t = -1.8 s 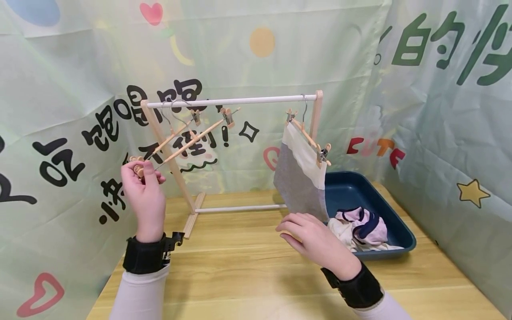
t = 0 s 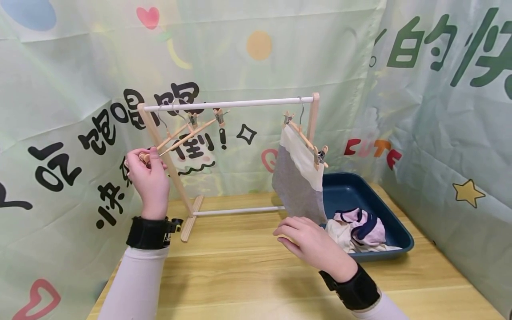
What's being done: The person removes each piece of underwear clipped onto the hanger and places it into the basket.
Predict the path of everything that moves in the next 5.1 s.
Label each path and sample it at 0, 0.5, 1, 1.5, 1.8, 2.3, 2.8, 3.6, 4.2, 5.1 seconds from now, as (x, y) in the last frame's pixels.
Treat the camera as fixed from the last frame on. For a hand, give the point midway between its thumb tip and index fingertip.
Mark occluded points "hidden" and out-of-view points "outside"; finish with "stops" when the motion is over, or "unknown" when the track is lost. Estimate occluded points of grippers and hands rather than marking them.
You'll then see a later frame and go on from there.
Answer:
left hand: (153, 149) (156, 151) (158, 153) (157, 152) (159, 153) (159, 155) (157, 151) (180, 147) (204, 150) (262, 152)

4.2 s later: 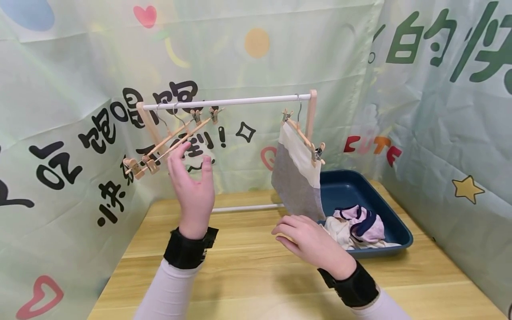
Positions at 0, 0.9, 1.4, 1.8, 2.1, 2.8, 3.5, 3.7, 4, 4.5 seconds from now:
grey underwear with cream waistband: (297, 175) (297, 175) (297, 175) (297, 175) (297, 175) (297, 175) (303, 196) (298, 198) (295, 196) (298, 181)
left hand: (202, 148) (258, 150) (283, 153) (297, 152) (310, 152) (328, 157) (327, 161) (322, 162) (313, 159) (297, 148)
right hand: (279, 240) (275, 245) (275, 246) (275, 248) (274, 250) (273, 253) stops

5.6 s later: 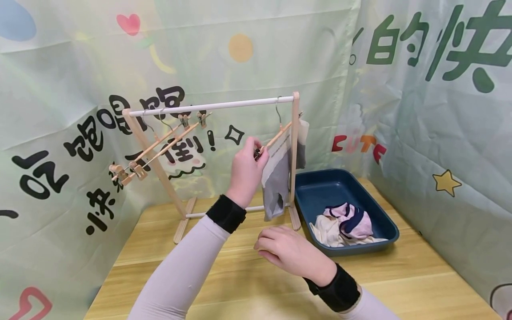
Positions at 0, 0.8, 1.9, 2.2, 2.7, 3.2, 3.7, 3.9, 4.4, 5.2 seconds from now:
wooden clip hanger: (278, 134) (272, 130) (262, 123) (259, 124) (256, 127) (252, 135) (250, 141) (242, 145) (236, 152) (235, 167)
grey underwear with cream waistband: (277, 173) (272, 169) (263, 165) (260, 166) (257, 170) (253, 177) (250, 183) (247, 186) (241, 193) (241, 206)
left hand: (268, 148) (258, 142) (244, 140) (240, 140) (235, 146) (229, 156) (225, 163) (218, 167) (208, 176) (203, 193)

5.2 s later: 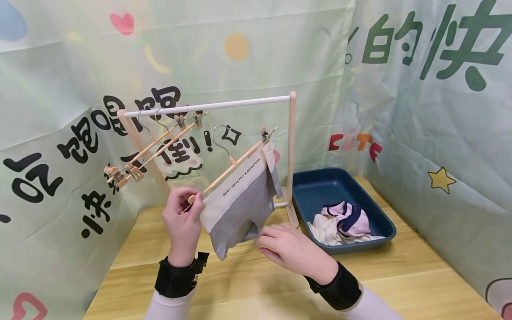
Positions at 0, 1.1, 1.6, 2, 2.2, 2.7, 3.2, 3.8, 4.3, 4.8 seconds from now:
wooden clip hanger: (233, 167) (242, 184) (249, 188) (251, 191) (250, 191) (256, 194) (256, 195) (260, 198) (263, 203) (264, 207)
grey underwear with cream waistband: (239, 206) (247, 220) (250, 226) (251, 227) (251, 227) (253, 232) (253, 233) (256, 235) (258, 237) (259, 239)
left hand: (200, 194) (206, 208) (213, 210) (214, 211) (214, 211) (220, 214) (219, 214) (221, 216) stops
right hand: (262, 252) (262, 253) (263, 252) (263, 249) (265, 249) (269, 236) (283, 216) (310, 193) (317, 185) (314, 184)

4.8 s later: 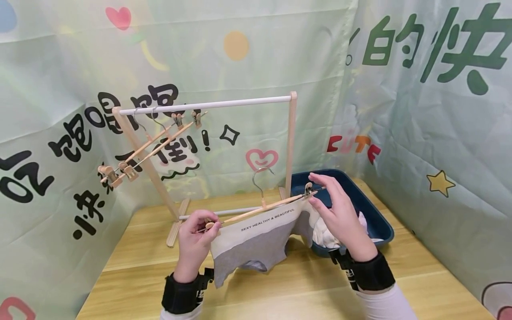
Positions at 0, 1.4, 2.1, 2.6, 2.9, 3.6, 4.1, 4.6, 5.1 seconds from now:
wooden clip hanger: (264, 209) (261, 213) (261, 213) (259, 215) (258, 216) (257, 217) (257, 220) (254, 222) (252, 223)
grey underwear with cream waistband: (258, 243) (260, 245) (262, 249) (262, 251) (263, 252) (265, 254) (266, 256) stops
left hand: (221, 222) (218, 219) (220, 220) (220, 224) (222, 226) (224, 225) (229, 225) (242, 215) (253, 215)
right hand: (314, 186) (310, 200) (311, 202) (309, 206) (308, 207) (304, 210) (301, 212) (298, 214) (294, 216)

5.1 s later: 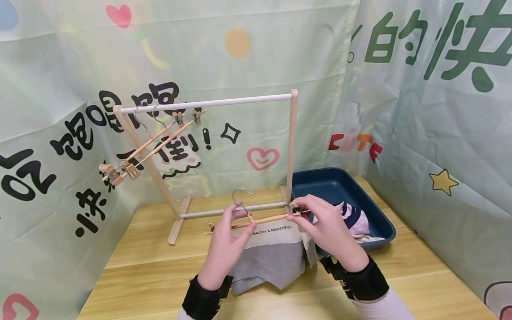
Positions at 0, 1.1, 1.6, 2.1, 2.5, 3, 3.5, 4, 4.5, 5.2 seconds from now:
left hand: (254, 214) (259, 223) (256, 226) stops

